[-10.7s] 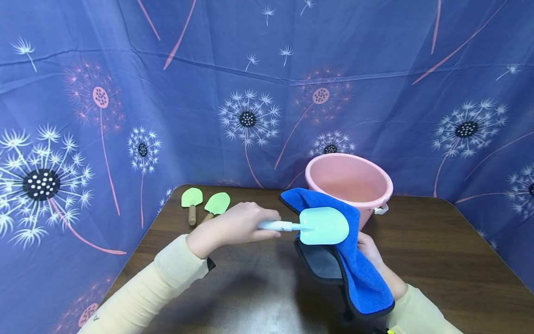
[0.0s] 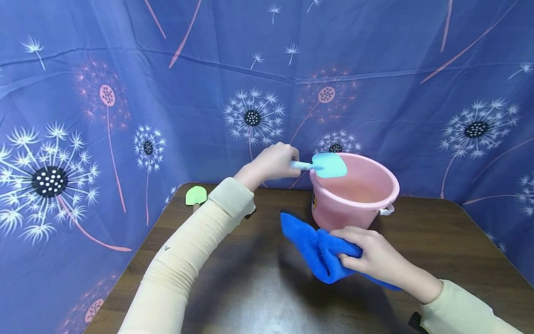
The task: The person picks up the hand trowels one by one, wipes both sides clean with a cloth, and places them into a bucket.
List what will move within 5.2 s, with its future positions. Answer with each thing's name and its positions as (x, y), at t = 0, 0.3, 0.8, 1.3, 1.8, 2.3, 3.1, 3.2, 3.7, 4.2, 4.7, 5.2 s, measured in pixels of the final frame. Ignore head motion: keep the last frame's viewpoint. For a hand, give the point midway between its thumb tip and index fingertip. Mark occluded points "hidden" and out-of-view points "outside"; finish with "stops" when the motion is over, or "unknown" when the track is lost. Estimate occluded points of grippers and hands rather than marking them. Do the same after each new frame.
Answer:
light blue trowel: (317, 167) (321, 169) (329, 183) (336, 189) (341, 193) (343, 196) hidden hidden hidden hidden hidden hidden
blue cloth with grey backing: (329, 253) (324, 255) (322, 257) (319, 259) (320, 259) (321, 258) (322, 258) (322, 257) (324, 255) (327, 255) (334, 256) (339, 256)
left hand: (301, 169) (309, 170) (327, 178) (337, 185) (341, 188) (344, 189) (344, 185) (342, 183) (340, 178) (323, 187) (284, 191) (253, 211)
right hand: (341, 248) (337, 250) (332, 252) (329, 253) (330, 253) (331, 253) (333, 252) (334, 252) (335, 251) (339, 251) (348, 253) (354, 253)

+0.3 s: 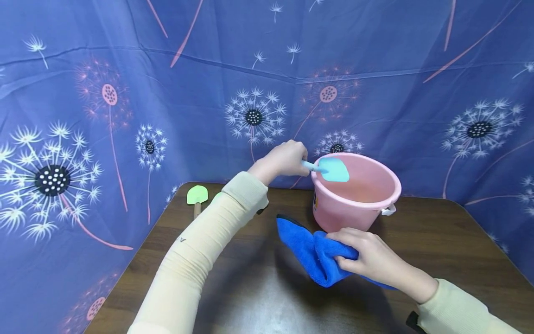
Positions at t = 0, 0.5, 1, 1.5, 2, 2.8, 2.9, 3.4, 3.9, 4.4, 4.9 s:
light blue trowel: (322, 169) (330, 182) (338, 189) (343, 192) (344, 196) hidden hidden hidden hidden hidden hidden
blue cloth with grey backing: (325, 255) (323, 257) (320, 259) (321, 259) (322, 258) (323, 258) (323, 257) (325, 255) (328, 255) (335, 256) (340, 256)
left hand: (310, 170) (328, 178) (338, 184) (342, 188) (345, 189) (345, 185) (344, 183) (341, 178) (324, 187) (285, 190) (254, 210)
right hand: (338, 250) (333, 252) (330, 253) (331, 253) (332, 253) (334, 252) (335, 252) (336, 251) (340, 251) (349, 253) (355, 253)

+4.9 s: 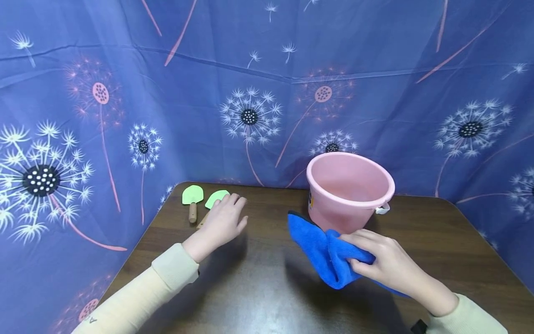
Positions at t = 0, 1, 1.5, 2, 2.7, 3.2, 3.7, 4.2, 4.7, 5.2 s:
blue cloth with grey backing: (335, 255) (337, 257) (339, 258) (341, 260) (345, 257) (347, 250) (354, 234) (352, 225) (345, 214) (336, 214)
green trowel with wooden handle: (211, 206) (212, 210) (213, 209) (212, 209) (212, 207) (215, 203) (225, 202) (243, 204) (260, 214) (280, 224)
left hand: (249, 210) (211, 223) (216, 222) (217, 220) (211, 215) (213, 213) (219, 214) (229, 218) (245, 226) (265, 233)
right hand: (351, 253) (352, 254) (353, 254) (355, 256) (360, 254) (364, 248) (373, 235) (371, 223) (365, 214) (357, 213)

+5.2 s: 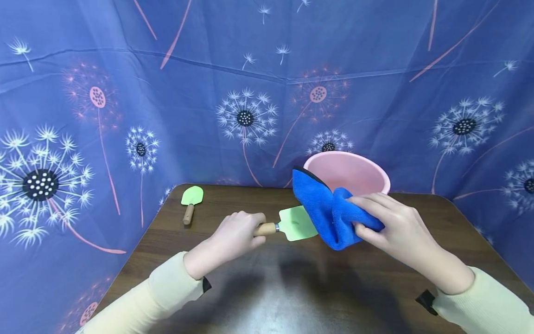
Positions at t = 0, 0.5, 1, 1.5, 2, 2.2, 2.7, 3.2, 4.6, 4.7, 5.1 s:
blue cloth with grey backing: (337, 214) (327, 218) (318, 220) (316, 227) (317, 229) (317, 230) (321, 229) (328, 230) (345, 232) (345, 230) (345, 222)
green trowel with wooden handle: (280, 226) (294, 233) (296, 237) (298, 241) (299, 243) (300, 244) (300, 245) (293, 248) (273, 238) stops
left hand: (264, 237) (276, 242) (286, 245) (290, 248) (292, 250) (292, 251) (286, 252) (275, 256) (252, 245) (253, 244) (257, 242)
right hand: (359, 213) (343, 214) (331, 217) (325, 227) (324, 231) (325, 233) (330, 229) (337, 228) (359, 229) (360, 227) (364, 219)

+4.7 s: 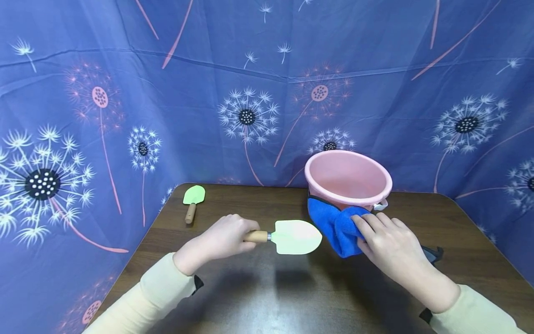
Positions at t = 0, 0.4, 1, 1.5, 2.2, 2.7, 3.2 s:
blue cloth with grey backing: (347, 229) (347, 221) (331, 212) (315, 214) (308, 227) (309, 229) (314, 231)
green trowel with wooden handle: (275, 237) (278, 236) (288, 234) (295, 234) (294, 239) (292, 239) (288, 240)
left hand: (255, 244) (259, 241) (268, 238) (278, 237) (281, 241) (278, 241) (273, 242)
right hand: (363, 226) (366, 218) (352, 207) (332, 210) (318, 228) (319, 232) (326, 231)

